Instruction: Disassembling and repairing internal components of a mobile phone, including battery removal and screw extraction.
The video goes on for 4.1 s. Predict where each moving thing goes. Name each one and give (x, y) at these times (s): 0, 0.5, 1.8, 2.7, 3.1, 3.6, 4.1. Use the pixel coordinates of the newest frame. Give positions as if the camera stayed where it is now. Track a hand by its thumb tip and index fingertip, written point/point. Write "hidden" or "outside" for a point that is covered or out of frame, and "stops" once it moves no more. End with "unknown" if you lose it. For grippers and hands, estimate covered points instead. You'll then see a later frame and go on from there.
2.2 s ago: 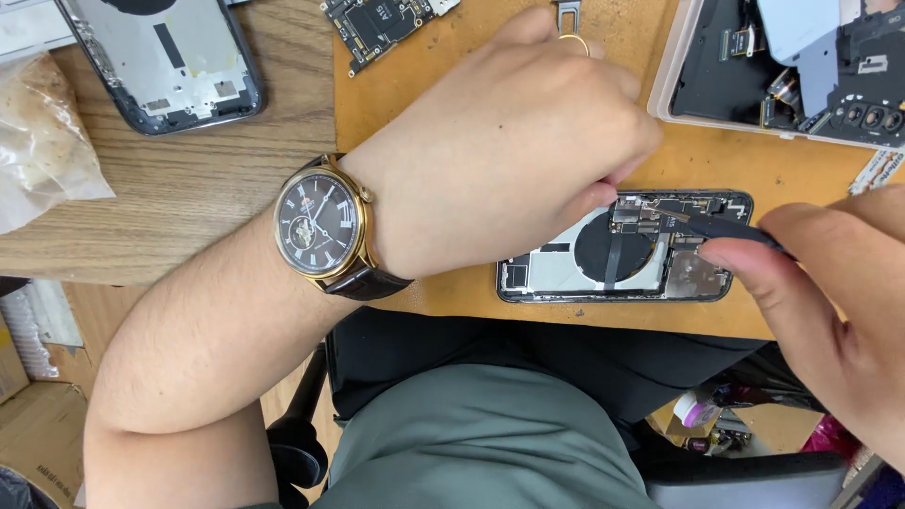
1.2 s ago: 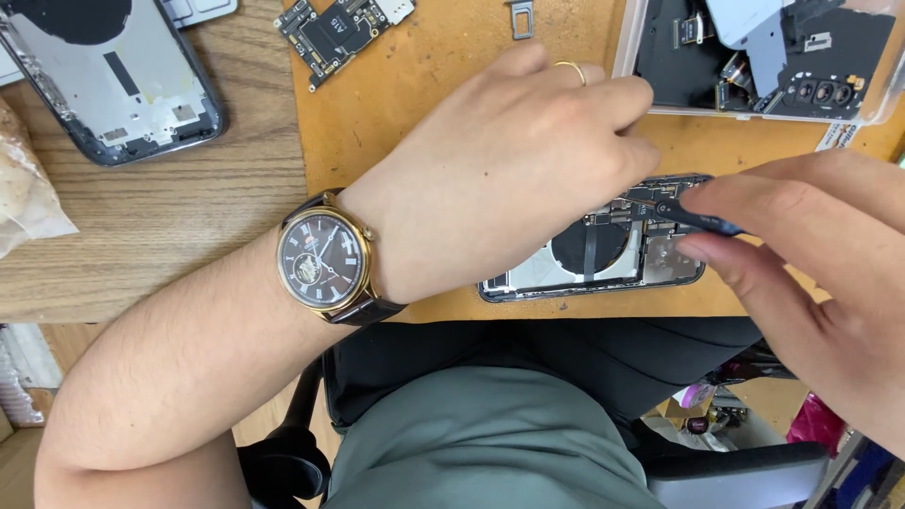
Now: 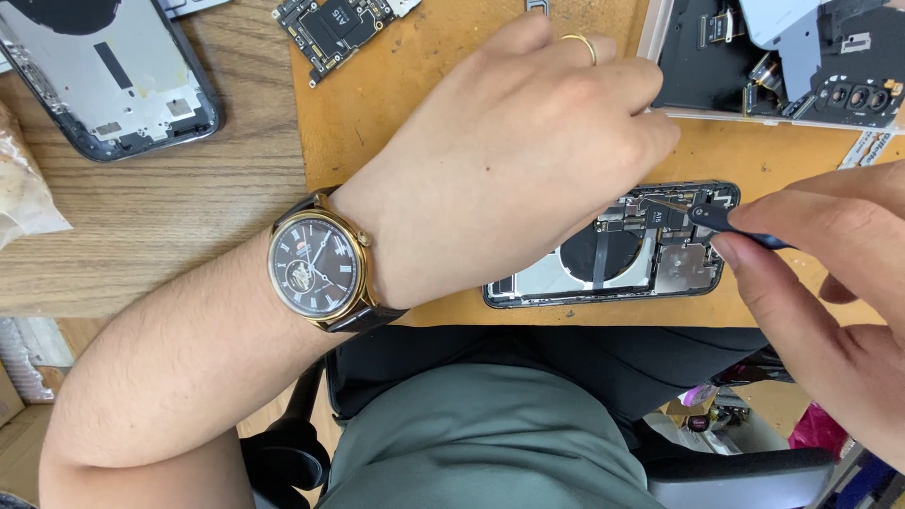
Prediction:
blue precision screwdriver: (730, 222) (717, 225) (715, 231) (742, 235) (762, 240) (781, 245) (758, 232)
left hand: (594, 140)/(607, 162) (582, 140)/(607, 168) (600, 134)/(590, 183) (604, 156)/(578, 204) unknown
right hand: (736, 265)/(733, 211) (715, 262)/(727, 212) (729, 267)/(714, 188) (765, 275)/(761, 230) unknown

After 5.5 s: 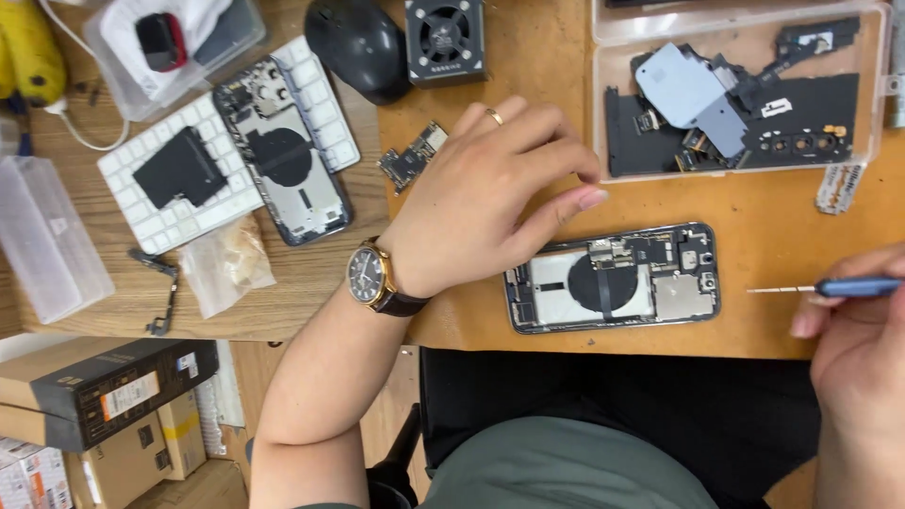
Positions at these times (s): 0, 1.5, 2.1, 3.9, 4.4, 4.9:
blue precision screwdriver: (848, 287) (643, 249) (538, 164) (644, 277) (650, 265) (655, 265)
left hand: (599, 196)/(589, 189) (582, 220)/(567, 211) (461, 105)/(453, 112) (597, 243)/(575, 177) (572, 226)/(556, 207) (581, 242)/(558, 209)
right hand: outside/(877, 283) (629, 274)/(650, 246) (547, 183)/(563, 162) (643, 260)/(640, 262) (641, 265)/(653, 261) (634, 264)/(645, 258)

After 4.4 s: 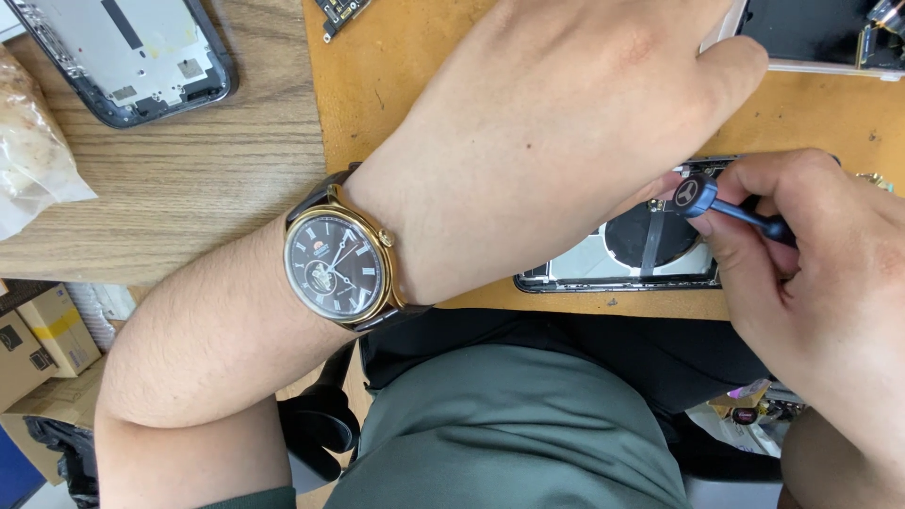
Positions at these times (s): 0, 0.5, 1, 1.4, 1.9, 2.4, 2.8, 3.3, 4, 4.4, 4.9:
blue precision screwdriver: (725, 208) (746, 213) (750, 221) (721, 209) (749, 230) (715, 210) (758, 236) (717, 309) (811, 351) outside outside
opened phone chassis with logic board: (662, 232) (662, 232) (662, 232) (662, 232) (662, 232) (662, 232) (662, 232) (662, 232) (662, 232) (707, 230) (698, 232)
left hand: (648, 139)/(655, 104) (659, 170)/(658, 109) (656, 175)/(648, 109) (650, 154)/(648, 109) (651, 169)/(638, 115) (641, 148)/(643, 119) (650, 163)/(639, 117) (673, 190)/(672, 99) (691, 183)/(694, 88) (717, 285)/(787, 137) (696, 300)/(826, 131)
right hand: (710, 205)/(733, 202) (711, 207)/(730, 199) (707, 204)/(722, 196) (703, 212)/(732, 202) (708, 204)/(713, 206) (703, 209)/(725, 200) (707, 220)/(714, 200) (731, 247)/(715, 210) (806, 286)/(782, 233) outside outside

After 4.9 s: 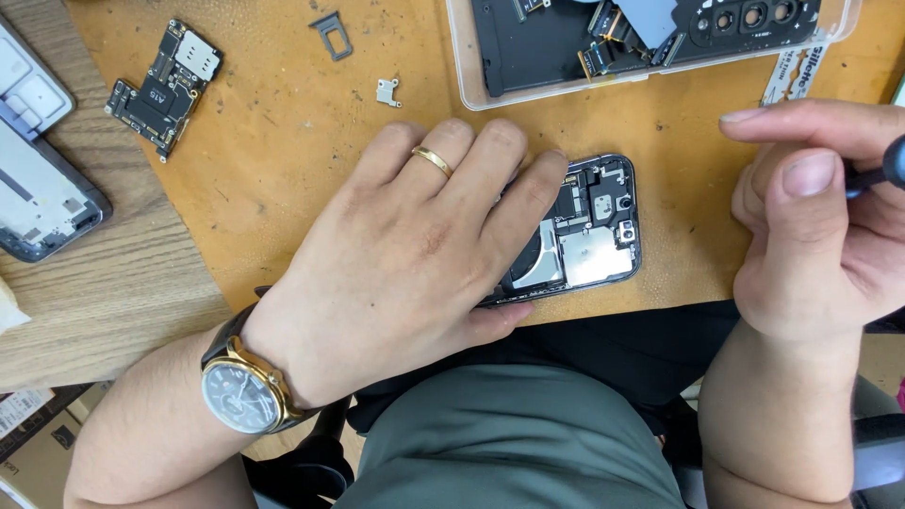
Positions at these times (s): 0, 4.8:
blue precision screwdriver: (874, 175) (437, 388)
opened phone chassis with logic board: (544, 243) (470, 264)
left hand: (528, 312)/(543, 157) (409, 362)/(373, 316)
right hand: (809, 158)/(744, 123) outside

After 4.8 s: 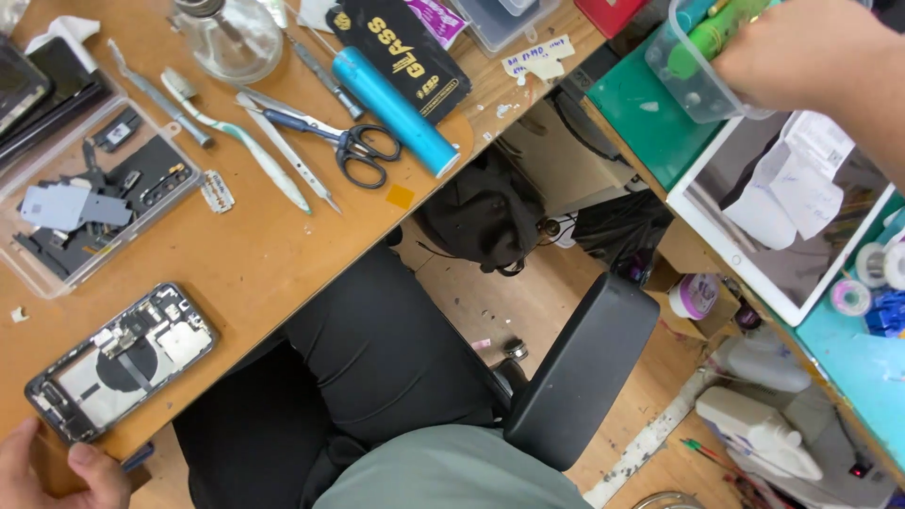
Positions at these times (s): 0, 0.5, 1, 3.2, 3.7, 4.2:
silver precision screwdriver: hidden hidden (856, 124) hidden hidden (171, 271)
opened phone chassis with logic board: (123, 362) (123, 362) (123, 362) (99, 348) (86, 353) (88, 351)
left hand: (81, 443)/(24, 421) (80, 449)/(46, 428) (89, 445)/(50, 420) (36, 411)/outside (17, 415)/outside (16, 417)/outside
right hand: (757, 79)/(771, 79) (860, 14)/(844, 0) (892, 136)/(781, 170) unknown

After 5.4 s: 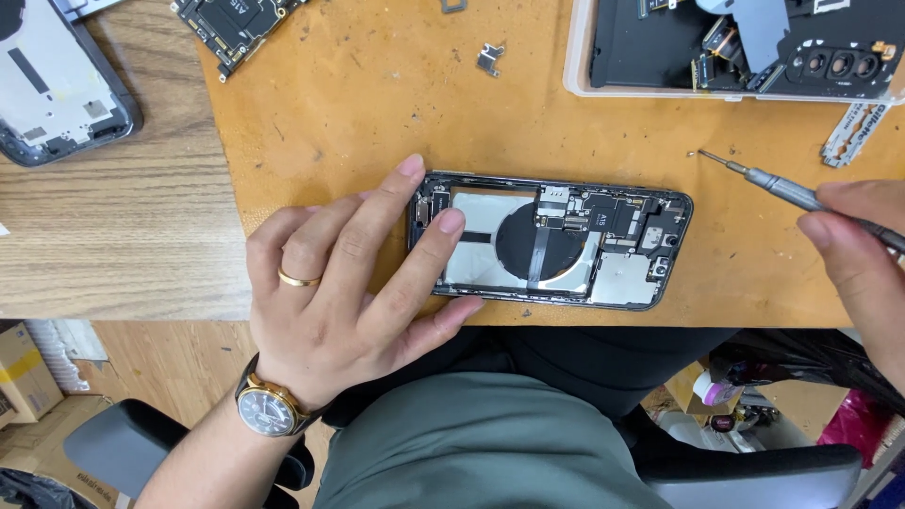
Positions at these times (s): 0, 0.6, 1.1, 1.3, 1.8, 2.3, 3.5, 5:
silver precision screwdriver: (795, 195) (810, 208) (806, 216) (811, 197) (762, 168) stops
opened phone chassis with logic board: (547, 239) (555, 243) (583, 251) (585, 253) (564, 269) (522, 274) (495, 276) (500, 276)
left hand: (474, 303)/(452, 215) (488, 310)/(458, 216) (514, 312)/(480, 223) (516, 312)/(481, 224) (514, 353)/(473, 232) (478, 357)/(436, 214) (453, 355)/(419, 214) (458, 355)/(416, 216)
right hand: (810, 225)/(814, 199) (808, 235)/(832, 200) (822, 242)/(846, 232) (826, 214)/(846, 211) (659, 263)/(668, 263) (625, 249)/(637, 247) (603, 246)/(601, 247) (614, 249)/(625, 255)

